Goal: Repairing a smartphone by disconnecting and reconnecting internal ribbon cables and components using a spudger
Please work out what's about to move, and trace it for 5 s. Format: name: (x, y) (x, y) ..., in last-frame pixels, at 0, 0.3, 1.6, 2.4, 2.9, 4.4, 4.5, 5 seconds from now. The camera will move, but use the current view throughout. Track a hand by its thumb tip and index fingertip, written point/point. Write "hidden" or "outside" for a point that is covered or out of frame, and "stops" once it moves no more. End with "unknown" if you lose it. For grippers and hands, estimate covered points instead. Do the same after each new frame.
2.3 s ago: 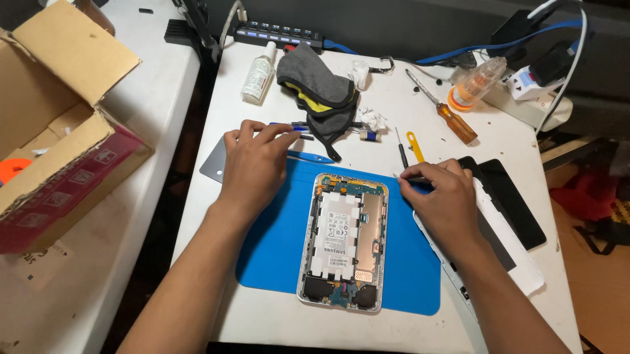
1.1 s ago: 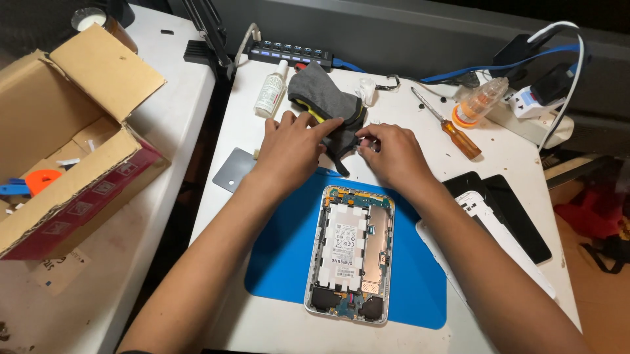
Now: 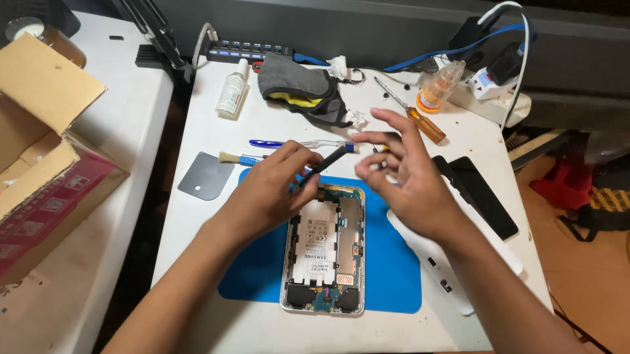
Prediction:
black precision screwdriver: (323, 164) (278, 150) (322, 178) (341, 180) (342, 184) (347, 186) (339, 188) (326, 186)
left hand: (318, 179)/(320, 166) (288, 156)/(272, 136) (332, 193)/(325, 167) (327, 199)/(339, 191) (350, 201)/(345, 189) (346, 206)/(346, 194) (346, 207)/(338, 198) (346, 203)/(338, 191)
right hand: (356, 172)/(371, 113) (358, 216)/(362, 177) (356, 229)/(357, 191) (333, 179)/(342, 171) (343, 192)/(351, 180) (356, 184)/(344, 155) (360, 174)/(348, 157) (341, 213)/(348, 212)

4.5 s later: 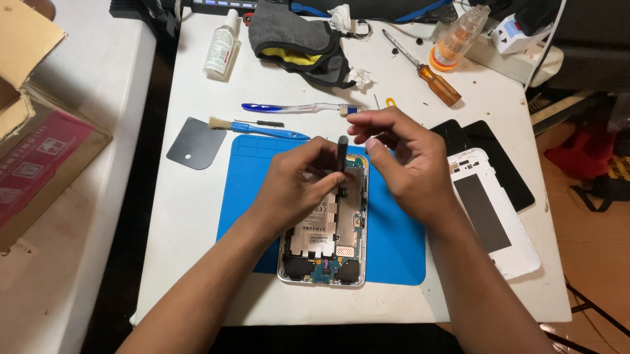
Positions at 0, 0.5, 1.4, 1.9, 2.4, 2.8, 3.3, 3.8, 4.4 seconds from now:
black precision screwdriver: (342, 155) (327, 153) (314, 137) (295, 114) (289, 111) (323, 145) (325, 148) (319, 143) (292, 123)
left hand: (349, 176)/(341, 166) (350, 172)/(341, 159) (340, 154)/(329, 140) (312, 135)/(306, 128) (312, 134)/(308, 126) (341, 162)/(330, 129) (343, 162)/(331, 130) (340, 158)/(324, 127) (315, 137)/(301, 116)
right hand: (365, 138)/(352, 119) (345, 183)/(352, 182) (347, 188)/(345, 178) (344, 182)/(345, 180) (362, 171)/(360, 168) (354, 184)/(352, 184) (354, 182)/(352, 185) (348, 183)/(349, 174) (367, 164)/(367, 162)

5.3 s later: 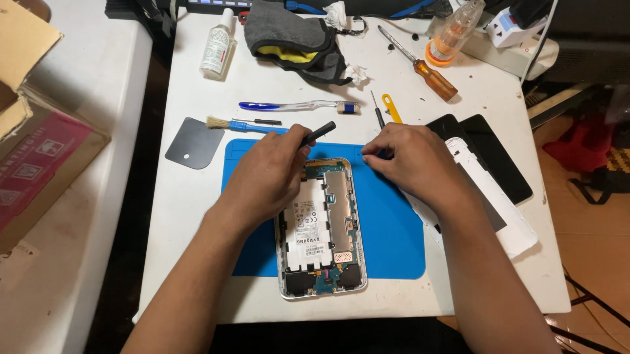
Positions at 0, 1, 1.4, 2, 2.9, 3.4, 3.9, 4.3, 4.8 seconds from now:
white back cover: (479, 204) (465, 208) (512, 206) (456, 252) (501, 168) (498, 169) (501, 166) (551, 157) (510, 178)
right hand: (369, 156)/(364, 149) (494, 175)/(491, 179) (550, 185)/(560, 171) (488, 224)/(485, 207) (544, 152)/(546, 138) (525, 155)/(526, 145) (527, 165)/(543, 138) (596, 153)/(605, 134) (530, 169)/(542, 149)

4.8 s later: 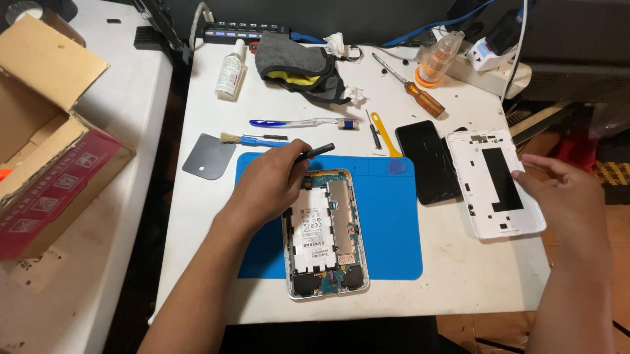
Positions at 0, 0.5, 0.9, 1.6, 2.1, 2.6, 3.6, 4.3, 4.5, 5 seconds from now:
black precision screwdriver: (311, 153) (296, 135) (297, 136) (337, 165) (336, 165) (321, 152) (291, 137) (312, 143) (312, 144) (268, 150)
left hand: (306, 165)/(308, 158) (303, 146)/(298, 135) (314, 144)/(298, 129) (352, 180)/(344, 155) (350, 178)/(340, 153) (337, 158)/(322, 138) (306, 136)/(289, 122) (329, 154)/(319, 129) (328, 157)/(322, 122) (281, 148)/(258, 143)
right hand: (513, 175)/(522, 157) (517, 156)/(523, 141) (357, 218)/(356, 164) (357, 221)/(349, 185) (356, 221)/(348, 187) (356, 216)/(353, 197) (357, 216)/(355, 200) (361, 215)/(360, 209) (361, 216)/(358, 206) (360, 218)/(354, 198)

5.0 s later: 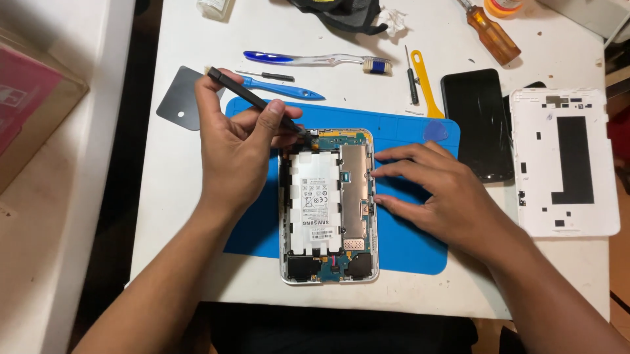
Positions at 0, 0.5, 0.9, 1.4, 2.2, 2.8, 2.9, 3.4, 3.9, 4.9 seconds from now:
black precision screwdriver: (261, 104) (269, 107) (297, 129) (339, 165) (333, 155) (376, 161) (377, 160) (368, 145) (382, 152) (379, 174)
left hand: (279, 104)/(246, 93) (289, 113)/(268, 98) (317, 142)/(302, 120) (348, 178)/(347, 157) (343, 169)/(343, 153) (380, 179)/(370, 174) (382, 179)/(366, 177) (372, 172)/(377, 155) (379, 176)/(375, 176) (384, 184)/(353, 189)
right hand: (377, 202)/(372, 176) (374, 211)/(371, 180) (373, 217)/(372, 173) (375, 217)/(372, 173) (374, 218)/(374, 177) (387, 195)/(381, 175) (409, 162)/(395, 159) (366, 159)/(376, 143) (363, 160)/(365, 146) (362, 192)/(361, 175)

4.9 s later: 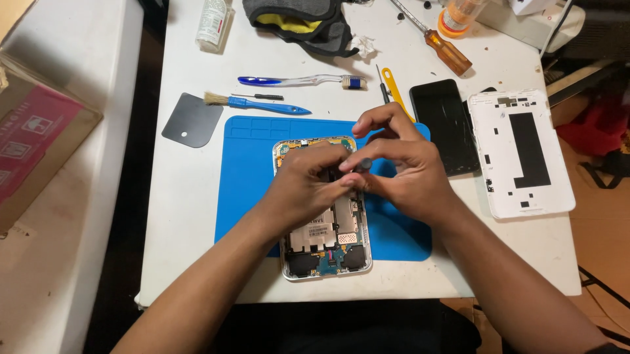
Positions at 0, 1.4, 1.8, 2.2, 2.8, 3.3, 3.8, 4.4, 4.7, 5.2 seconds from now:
black precision screwdriver: (360, 165) (331, 132) (326, 130) (314, 122) (273, 105) (304, 114) (339, 115) (349, 122) (352, 121) (362, 118)
left hand: (365, 173)/(340, 181) (353, 151)/(349, 132) (349, 147)/(344, 131) (334, 141)/(328, 127) (299, 117)/(281, 92) (320, 130)/(317, 97) (348, 131)/(352, 101) (352, 136)/(365, 115) (355, 135)/(366, 127) (358, 141)/(358, 127)
right hand: (347, 180)/(345, 167) (364, 182)/(356, 164) (364, 170)/(359, 165) (375, 137)/(368, 131) (363, 163)/(356, 151) (361, 163)/(354, 145) (359, 164)/(359, 149) (357, 163)/(358, 152) (379, 118)/(377, 107) (350, 117)/(348, 113)

